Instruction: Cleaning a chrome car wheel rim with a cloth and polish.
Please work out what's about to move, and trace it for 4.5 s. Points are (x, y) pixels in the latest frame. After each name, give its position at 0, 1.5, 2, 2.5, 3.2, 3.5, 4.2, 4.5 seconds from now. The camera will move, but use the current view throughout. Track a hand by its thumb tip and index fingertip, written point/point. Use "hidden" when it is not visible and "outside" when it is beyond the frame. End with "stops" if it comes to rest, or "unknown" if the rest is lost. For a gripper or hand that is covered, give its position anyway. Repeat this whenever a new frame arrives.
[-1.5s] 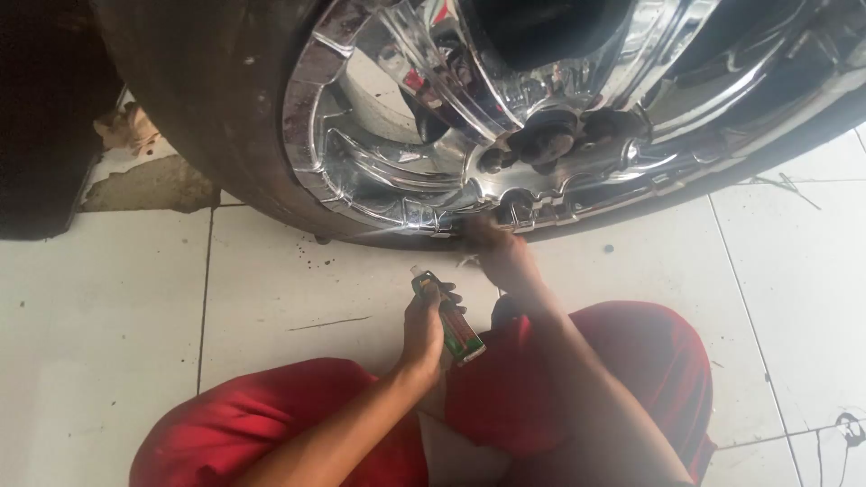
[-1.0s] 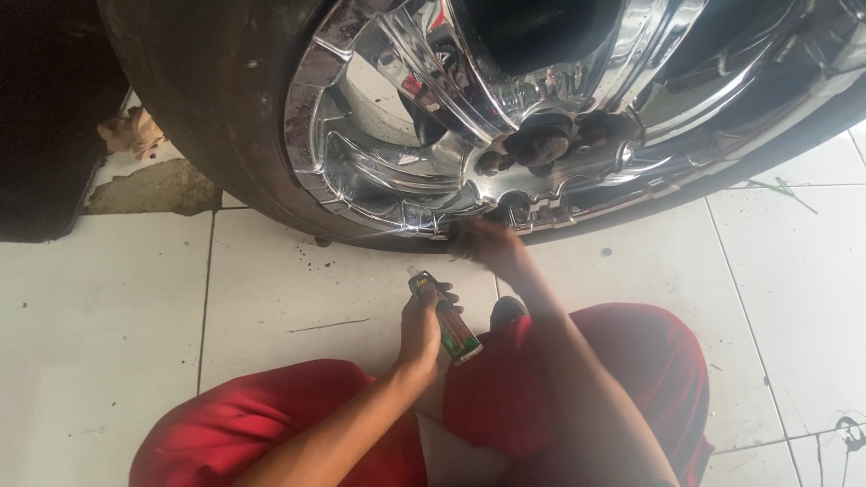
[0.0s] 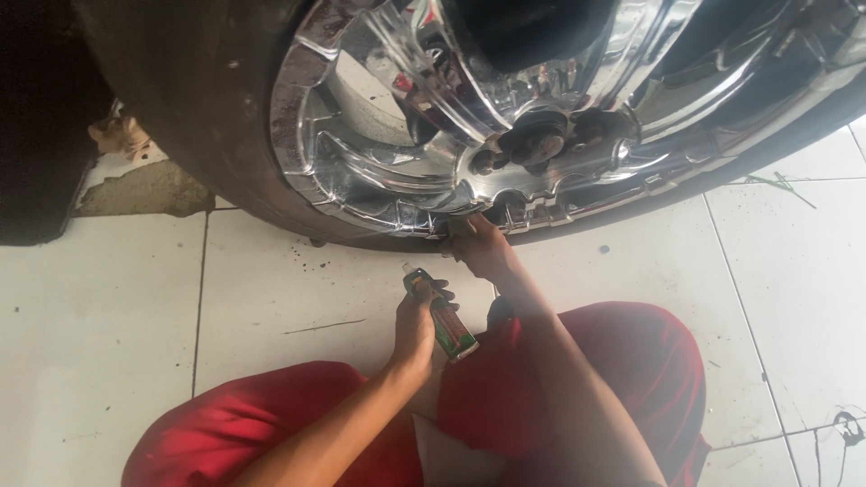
dirty grey-brown cloth: (457, 234) (602, 204) (570, 208) (572, 204) (556, 211) (558, 214) (720, 150) (745, 101)
right hand: (454, 250)/(448, 246) (588, 220)/(596, 185) (555, 241)/(556, 226) (563, 241)/(579, 215) (540, 254)/(549, 199) (541, 263)/(550, 250) (703, 189)/(711, 165) (718, 165)/(740, 105)

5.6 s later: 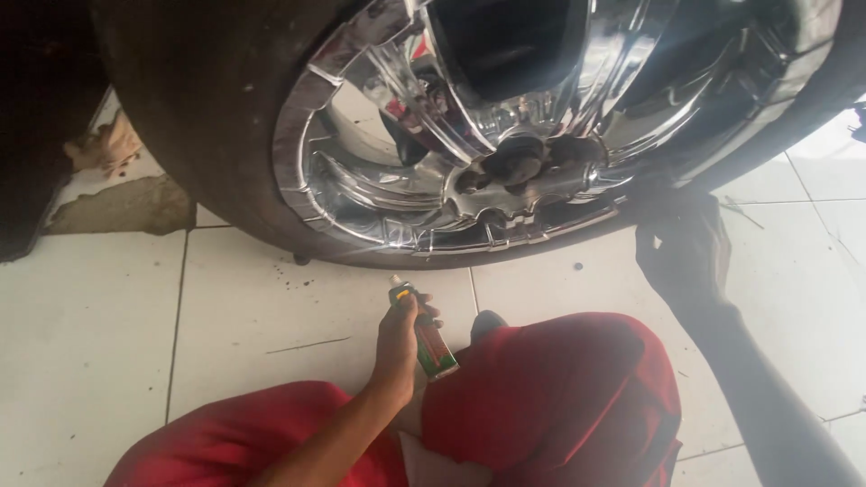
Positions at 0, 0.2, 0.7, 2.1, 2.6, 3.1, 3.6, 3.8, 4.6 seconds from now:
dirty grey-brown cloth: (659, 210) (636, 283) (659, 268) (728, 179) (751, 185) (705, 205) (739, 218) (737, 218) (610, 186)
left hand: (407, 296)/(429, 300) (409, 288)/(428, 292) (409, 283)/(431, 290) (410, 286)/(430, 292) (412, 286)/(432, 296) (416, 292)/(433, 299) (423, 294)/(436, 308) (424, 296)/(437, 310) (428, 300)/(444, 310)
right hand: (637, 226)/(630, 217) (613, 277)/(631, 242) (641, 254)/(680, 195) (659, 250)/(681, 233) (704, 199)/(730, 186) (686, 186)/(689, 187) (758, 154)/(769, 121) (778, 162)/(768, 111) outside

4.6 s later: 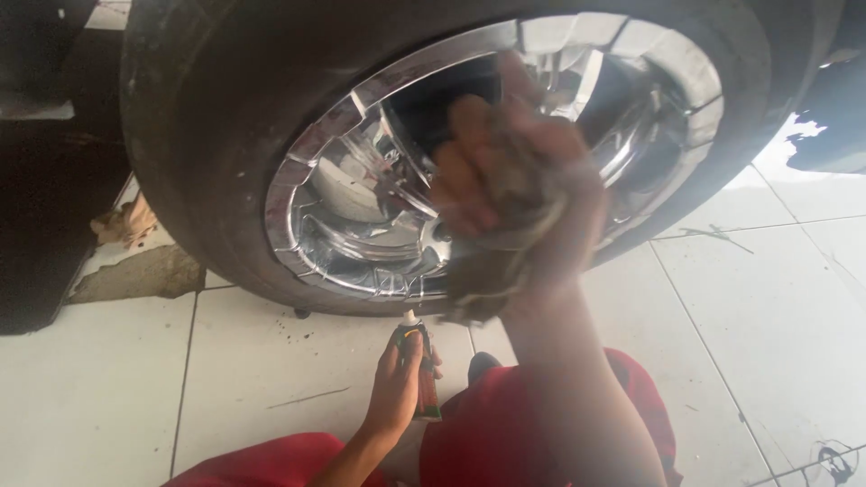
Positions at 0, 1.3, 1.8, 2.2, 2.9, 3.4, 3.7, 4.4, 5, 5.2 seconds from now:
green polish tube: (422, 369) (424, 378) (392, 328) (345, 328) (268, 303) (278, 306) (311, 310) (358, 321) (352, 314) (384, 326)
dirty grey-brown cloth: (503, 230) (333, 320) (453, 331) (405, 306) (388, 297) (375, 289) (359, 294) (440, 394) (411, 354) (426, 378)
left hand: (413, 335)/(431, 345) (420, 337)/(428, 346) (387, 309)/(400, 321) (337, 303)/(359, 311) (244, 288)/(267, 287) (257, 285)/(281, 287) (301, 287)/(315, 293) (360, 299)/(373, 302) (350, 297)/(359, 307) (392, 329)/(402, 320)
right hand: (536, 95)/(518, 82) (306, 318)/(301, 240) (426, 307)/(429, 302) (402, 296)/(408, 245) (365, 286)/(392, 241) (376, 279)/(390, 215) (358, 289)/(350, 226) (427, 337)/(429, 330) (392, 313)/(396, 283) (407, 328)/(413, 293)

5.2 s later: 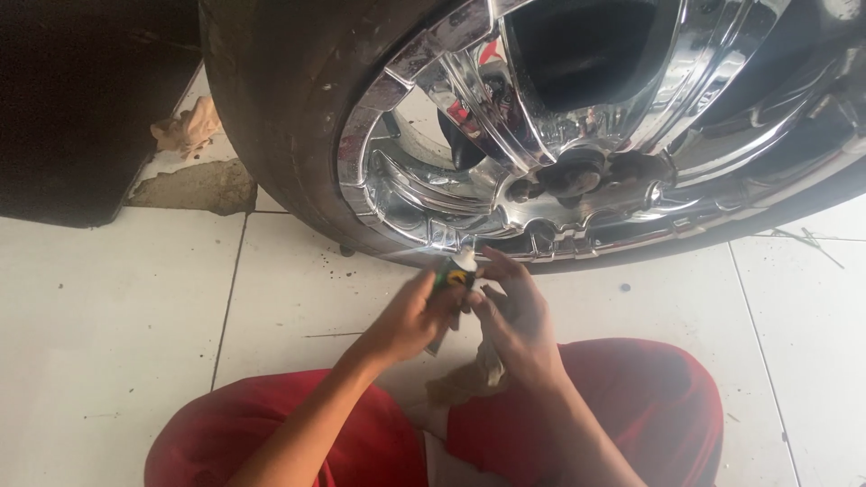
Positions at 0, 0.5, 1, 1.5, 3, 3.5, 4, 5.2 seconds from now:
green polish tube: (452, 289) (472, 313) (466, 329) (467, 330) (462, 301) (463, 309) (471, 318) (492, 310)
dirty grey-brown cloth: (491, 352) (490, 360) (487, 379) (488, 381) (480, 393) (490, 391) (491, 392) (505, 388)
left hand: (461, 294)/(470, 287) (463, 305)/(474, 310) (454, 318)/(458, 317) (458, 319)/(458, 326) (471, 316)/(467, 304) (474, 321)/(477, 312) (472, 327)/(473, 322) (471, 327)/(474, 342)
right hand: (478, 296)/(486, 259) (483, 309)/(497, 275) (479, 332)/(491, 292) (482, 333)/(498, 287) (457, 331)/(456, 326) (468, 334)/(468, 317) (473, 334)/(470, 328) (488, 324)/(489, 305)

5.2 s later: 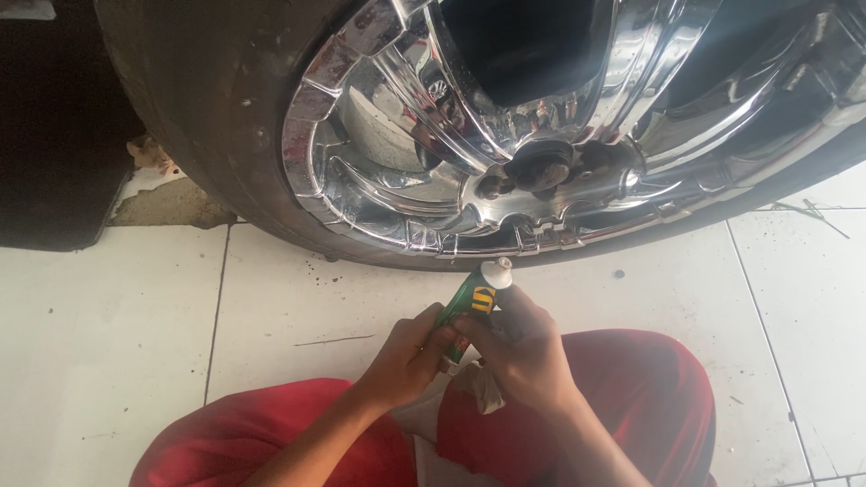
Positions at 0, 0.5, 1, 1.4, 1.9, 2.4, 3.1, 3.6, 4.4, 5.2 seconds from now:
green polish tube: (471, 307) (473, 314) (471, 317) (454, 323) (452, 327) (436, 343) (434, 349) (435, 356) (442, 363) (447, 373)
dirty grey-brown cloth: (483, 387) (477, 388) (473, 391) (464, 393) (460, 397) (455, 409) (456, 413) (458, 419) (466, 422) (476, 430)
left hand: (451, 325)/(458, 340) (449, 327)/(459, 342) (458, 334)/(457, 334) (437, 333)/(419, 286) (452, 338)/(458, 313) (424, 322)/(419, 288) (423, 328)/(429, 301) (422, 329)/(430, 302) (427, 331)/(437, 303) (426, 336)/(439, 316)
right hand: (465, 322)/(466, 302) (460, 328)/(461, 316) (461, 328)/(462, 319) (452, 344)/(455, 332) (456, 337)/(462, 335) (441, 349)/(453, 355) (442, 351)/(439, 353) (439, 353)/(425, 349) (442, 354)/(435, 354) (449, 353)/(433, 353)

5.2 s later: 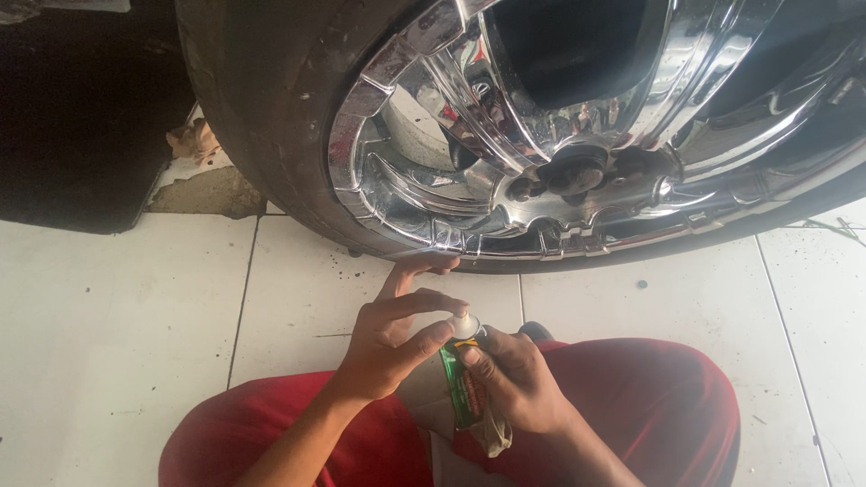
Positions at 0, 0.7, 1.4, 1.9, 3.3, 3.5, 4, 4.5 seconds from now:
green polish tube: (465, 372) (467, 377) (471, 382) (471, 384) (543, 322) (539, 322) (533, 323) (532, 323)
dirty grey-brown cloth: (494, 430) (497, 434) (503, 436) (508, 438) (531, 394) (529, 395) (524, 396) (521, 396)
left hand: (450, 334)/(463, 315) (447, 335)/(463, 315) (456, 339)/(471, 321) (453, 337)/(468, 320) (490, 266)/(468, 216) (504, 267)/(486, 214) (470, 261)/(442, 216) (513, 271)/(493, 209)
right hand: (469, 352)/(451, 352) (468, 351)/(449, 350) (480, 348)/(459, 342) (480, 343)/(455, 343) (568, 286)/(542, 287) (565, 286)/(540, 288) (554, 284)/(529, 287) (556, 288)/(532, 286)

